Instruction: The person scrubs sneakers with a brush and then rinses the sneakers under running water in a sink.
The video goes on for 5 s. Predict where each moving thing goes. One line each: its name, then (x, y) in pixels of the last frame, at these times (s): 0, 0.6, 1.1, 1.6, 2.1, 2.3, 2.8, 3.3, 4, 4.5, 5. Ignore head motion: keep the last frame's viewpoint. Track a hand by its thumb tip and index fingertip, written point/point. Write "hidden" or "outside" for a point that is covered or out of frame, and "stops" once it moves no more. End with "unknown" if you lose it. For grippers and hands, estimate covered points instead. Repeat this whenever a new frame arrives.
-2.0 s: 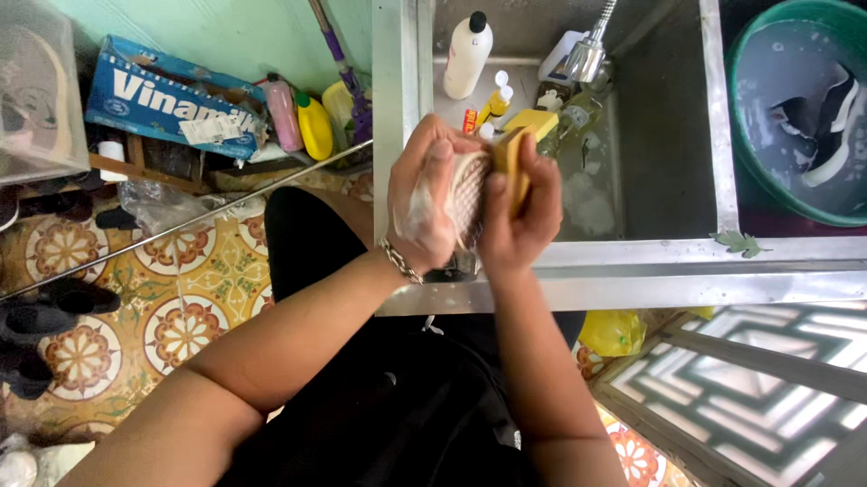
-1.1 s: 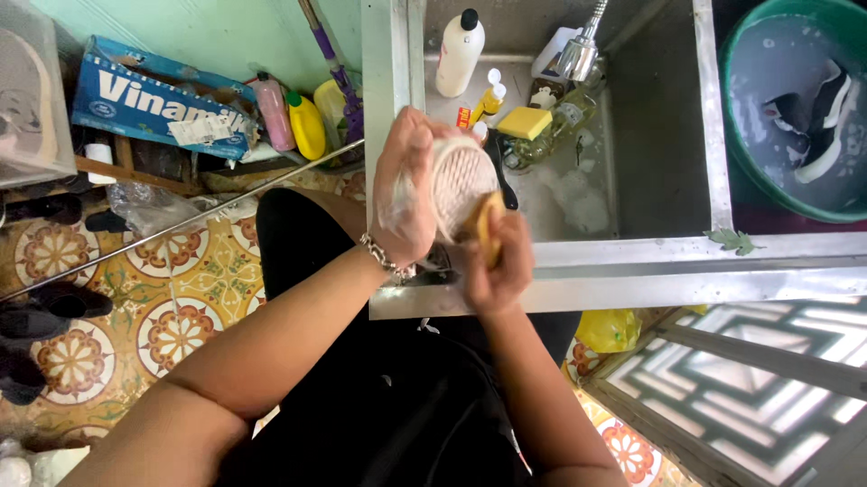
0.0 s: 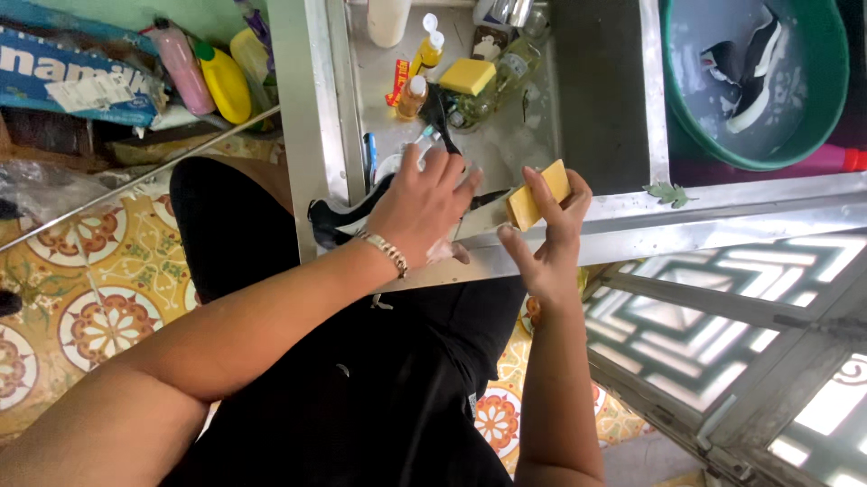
black and white sneaker: (406, 211) (428, 212) (427, 214) (428, 211) (425, 208) (431, 208) (429, 209) (426, 206) (403, 209) (426, 206) (427, 203)
yellow sponge: (538, 193) (550, 191) (464, 228) (550, 190) (470, 231) (527, 197) (491, 213) (515, 191) (494, 216) (442, 246) (468, 227)
left hand: (456, 259)/(472, 175) (399, 224)/(455, 172) (409, 223)/(452, 162) (418, 251)/(439, 168) (417, 249)/(434, 170) (419, 249)/(436, 170) (420, 248)/(437, 169) (418, 251)/(435, 165) (386, 279)/(365, 177) (406, 278)/(397, 200) (411, 274)/(395, 197)
right hand: (501, 224)/(533, 165) (518, 202)/(548, 177) (442, 251)/(456, 225) (517, 200)/(548, 183) (451, 253)/(461, 228) (499, 213)/(520, 190) (469, 237)/(483, 210) (483, 210)/(503, 186) (465, 232)/(486, 211) (414, 271)/(441, 242) (441, 246)/(466, 221)

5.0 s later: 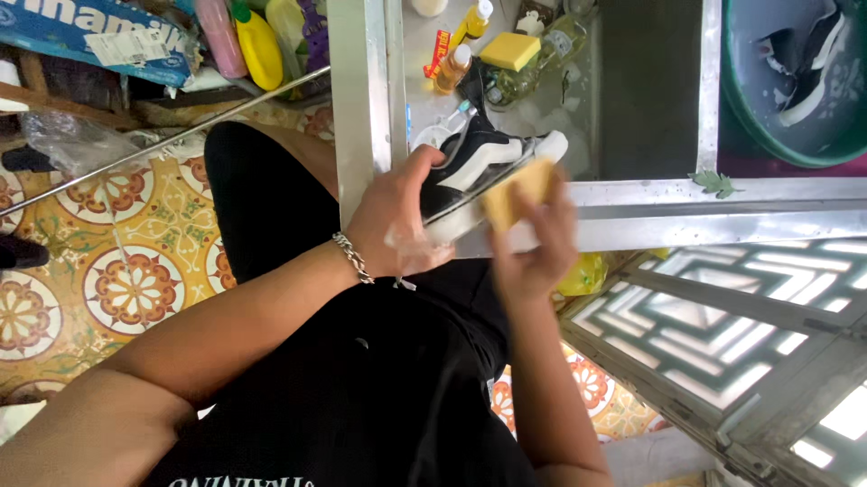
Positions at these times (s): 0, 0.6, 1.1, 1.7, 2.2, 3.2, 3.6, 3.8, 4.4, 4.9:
black and white sneaker: (477, 169) (486, 175) (476, 178) (475, 190) (464, 189) (484, 164) (482, 174) (472, 181) (456, 150) (449, 146)
yellow sponge: (519, 195) (501, 220) (513, 172) (533, 162) (488, 189) (450, 234) (464, 229) (507, 193) (543, 195) (480, 235)
left hand: (454, 240)/(444, 161) (456, 253)/(460, 169) (453, 259)/(457, 170) (452, 259)/(466, 174) (431, 272)/(438, 184) (457, 244)/(456, 157) (450, 262)/(445, 168) (440, 262)/(440, 168) (466, 247)/(439, 160) (476, 256)/(463, 191)
right hand: (488, 214)/(518, 188) (477, 236)/(503, 215) (490, 195)/(519, 169) (506, 188)/(532, 160) (462, 218)/(487, 188) (423, 273)/(447, 234) (438, 268)/(459, 231) (485, 212)/(508, 191) (522, 219)/(577, 193) (446, 259)/(476, 240)

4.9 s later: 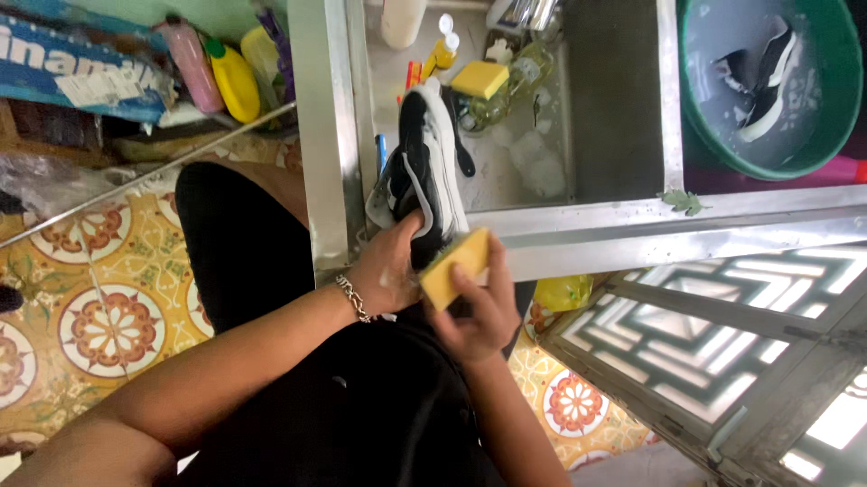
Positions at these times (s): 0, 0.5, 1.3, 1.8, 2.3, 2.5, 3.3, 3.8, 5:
black and white sneaker: (424, 176) (421, 192) (346, 176) (347, 176) (356, 183) (356, 182) (397, 164) (392, 166) (425, 201)
yellow sponge: (455, 268) (539, 189) (500, 126) stops
black scrub brush: (462, 152) (462, 152) (446, 105) (425, 110) (443, 139) (514, 61) (388, 77) (357, 84) (413, 108)
left hand: (456, 284)/(441, 218) (429, 289)/(420, 233) (299, 238)/(304, 234) (353, 207)/(308, 189) (351, 180)/(331, 185) (367, 171)/(358, 175) (381, 140)/(407, 146) (366, 142)/(409, 151) (486, 253)/(474, 235)
right hand: (425, 290)/(454, 270) (516, 207)/(538, 186) (450, 155)/(475, 142) (465, 181)/(456, 172) (458, 174)/(453, 169) (527, 177)/(523, 154) (453, 211)/(450, 216) (455, 217)/(453, 227) (471, 236)/(472, 243)

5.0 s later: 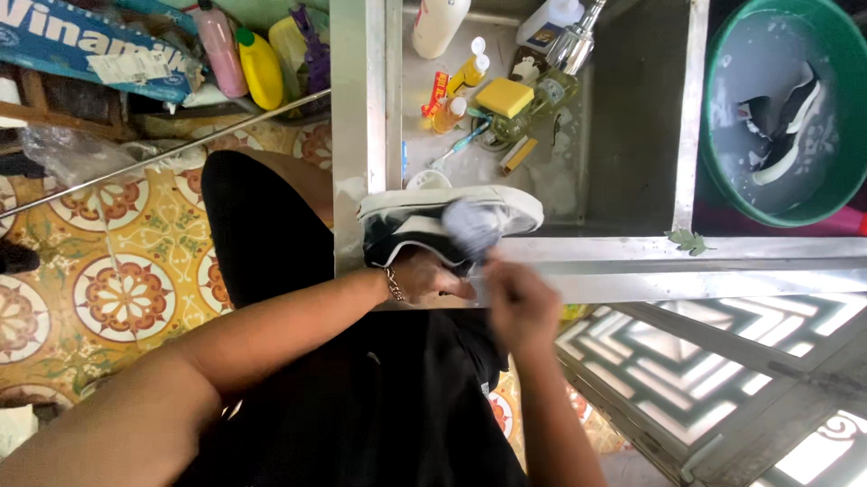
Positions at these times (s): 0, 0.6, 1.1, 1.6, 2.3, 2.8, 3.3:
black and white sneaker: (444, 227) (443, 236) (448, 235) (444, 226) (484, 197) (473, 196) (470, 205)
black scrub brush: (471, 229) (526, 204) (423, 256) (521, 219) (520, 205) (461, 217) (533, 207)
left hand: (499, 285)/(488, 261) (464, 308)/(479, 288) (468, 299)/(477, 278) (480, 288)/(473, 272) (377, 140)/(482, 163) (439, 128)/(495, 155) (431, 128)/(495, 165)
right hand: (487, 269)/(487, 275) (547, 236)/(551, 230) (458, 286)/(452, 289) (538, 252)/(535, 254) (537, 245)/(536, 250) (482, 254)/(481, 272) (532, 248)/(527, 258)

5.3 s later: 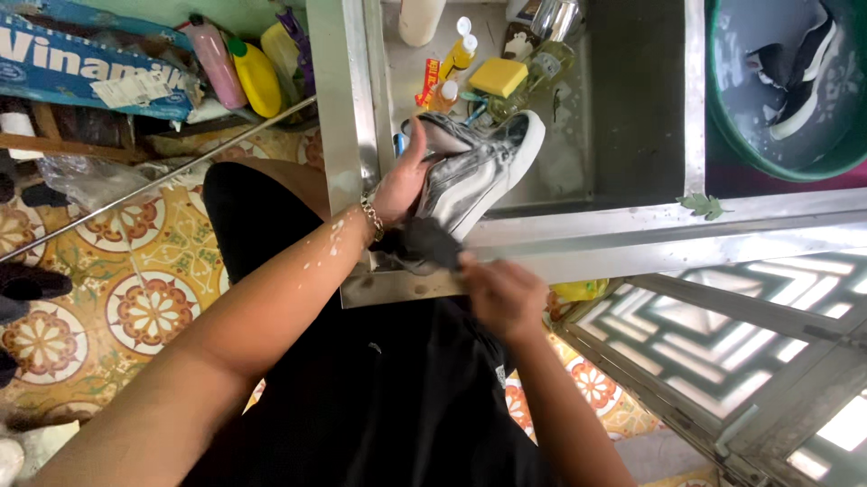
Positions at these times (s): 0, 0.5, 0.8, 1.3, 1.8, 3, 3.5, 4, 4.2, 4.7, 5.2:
black and white sneaker: (463, 183) (433, 174) (454, 196) (481, 189) (480, 156) (450, 204) (444, 216) (449, 224) (437, 219) (415, 211) (407, 206)
black scrub brush: (432, 245) (475, 233) (542, 221) (516, 221) (498, 202) (540, 198) (515, 181) (514, 202) (508, 195) (465, 158) (463, 173)
left hand: (448, 164)/(427, 121) (456, 277)/(434, 259) (496, 257)/(478, 243) (494, 246)/(505, 184) (436, 171)/(467, 173) (477, 288)/(452, 274) (454, 180)/(427, 119) (474, 152)/(474, 110) (457, 131)/(465, 118) (412, 114)/(420, 113) (354, 70)/(433, 91)
right hand: (475, 264)/(471, 267) (496, 269)/(499, 266) (548, 264)/(544, 276) (541, 261)/(533, 275) (532, 235)/(527, 248) (501, 233)/(509, 232) (473, 239)/(499, 212) (465, 259)/(489, 228) (457, 252)/(483, 220) (479, 182)/(478, 171) (479, 188)/(473, 168)

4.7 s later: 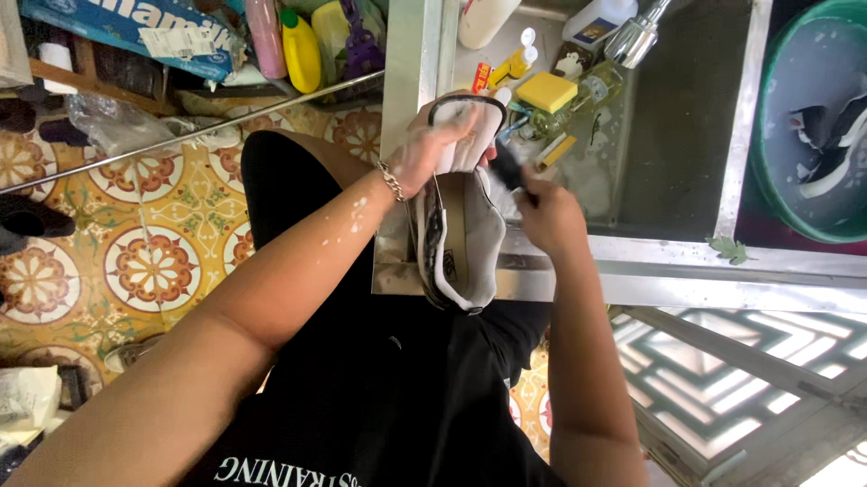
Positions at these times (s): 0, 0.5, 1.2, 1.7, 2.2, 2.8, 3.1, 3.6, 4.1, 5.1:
black and white sneaker: (458, 214) (456, 208) (478, 246) (482, 238) (489, 239) (491, 248) (489, 249) (498, 253) (491, 257) (496, 247)
black scrub brush: (508, 170) (503, 185) (501, 181) (552, 153) (537, 171) (528, 178) (518, 184) (514, 174) (574, 174) (554, 220)
left hand: (475, 121)/(480, 120) (435, 70)/(501, 102) (488, 117)/(506, 110) (511, 127)/(517, 112) (497, 115)/(512, 121) (499, 116)/(506, 112) (500, 117)/(512, 119) (495, 130)/(521, 152) (490, 139)/(514, 165) (554, 131)/(535, 147)
right hand: (519, 196)/(518, 185) (517, 201)/(513, 182) (531, 211)/(532, 207) (559, 197)/(558, 195) (556, 202)/(559, 200) (556, 205)/(556, 203) (547, 211)/(547, 203) (544, 208)/(549, 199) (582, 212)/(586, 204) (501, 265)/(537, 228)

